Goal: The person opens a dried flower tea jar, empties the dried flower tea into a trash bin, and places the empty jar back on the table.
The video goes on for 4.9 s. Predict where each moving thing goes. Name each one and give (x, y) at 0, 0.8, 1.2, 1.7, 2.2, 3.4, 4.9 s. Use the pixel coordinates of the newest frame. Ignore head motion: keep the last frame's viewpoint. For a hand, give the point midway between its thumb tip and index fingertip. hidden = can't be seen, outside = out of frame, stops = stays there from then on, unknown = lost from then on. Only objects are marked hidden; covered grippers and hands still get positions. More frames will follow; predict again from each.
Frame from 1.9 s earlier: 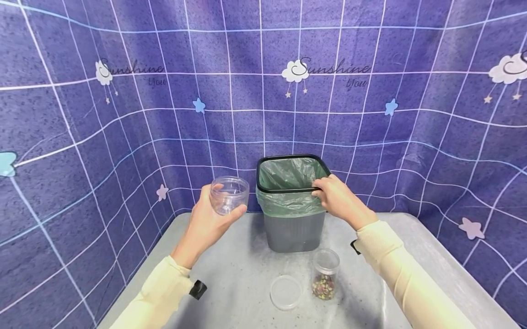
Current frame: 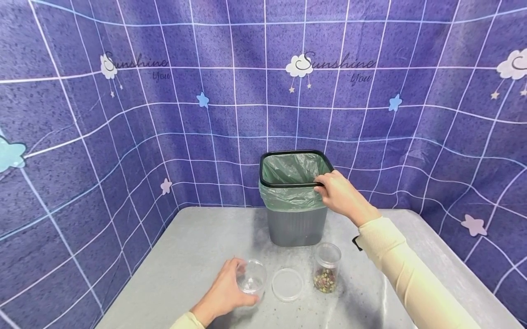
left hand: (247, 282) (247, 285) (247, 282) (248, 280) (248, 277) (276, 257) (311, 274)
right hand: (310, 188) (310, 188) (310, 187) (310, 184) (313, 182) (338, 181) (353, 204)

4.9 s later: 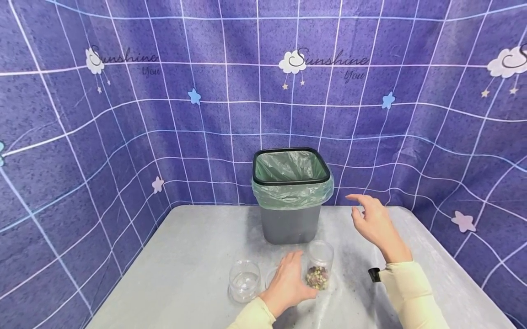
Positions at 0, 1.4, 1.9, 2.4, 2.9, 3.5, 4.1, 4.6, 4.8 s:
tall clear jar of dried flower tea: (319, 268) (320, 265) (319, 265) (320, 264) (316, 251) (309, 236) (302, 228) stops
small clear screw lid of the tea jar: (320, 251) (321, 251) (321, 251) (322, 250) (321, 237) (318, 222) (320, 217) stops
left hand: (304, 272) (315, 278) (316, 279) (316, 278) (310, 263) (301, 246) (289, 237) (284, 233) (284, 233)
right hand: (346, 202) (349, 209) (347, 208) (346, 208) (341, 206) (337, 203) (328, 205) (314, 210) (312, 213)

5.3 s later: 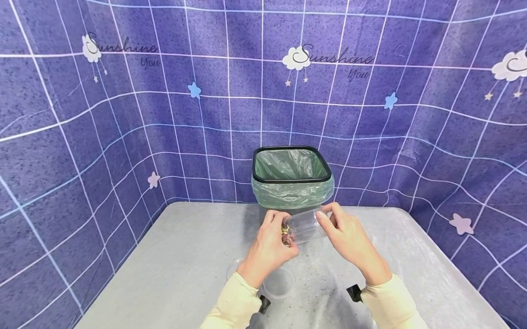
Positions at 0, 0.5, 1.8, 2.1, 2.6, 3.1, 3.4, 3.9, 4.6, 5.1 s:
right hand: (313, 214) (312, 217) (308, 217) (307, 218) (306, 219) (305, 219) (305, 219) (303, 222) stops

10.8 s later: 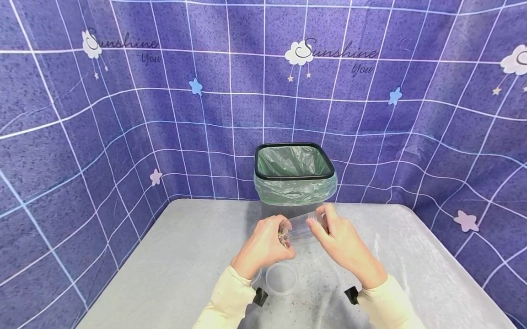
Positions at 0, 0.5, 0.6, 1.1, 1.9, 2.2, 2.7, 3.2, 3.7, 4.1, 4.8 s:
right hand: (307, 219) (306, 220) (306, 221) (306, 224) (306, 226) (307, 227) (309, 229) (310, 231) (311, 233) (311, 233) (308, 228)

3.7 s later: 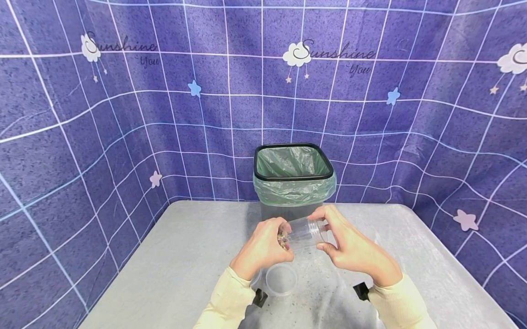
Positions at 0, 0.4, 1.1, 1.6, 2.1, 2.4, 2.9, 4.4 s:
right hand: (310, 233) (310, 233) (308, 229) (305, 219) (306, 216) (309, 216) (311, 220) (306, 221)

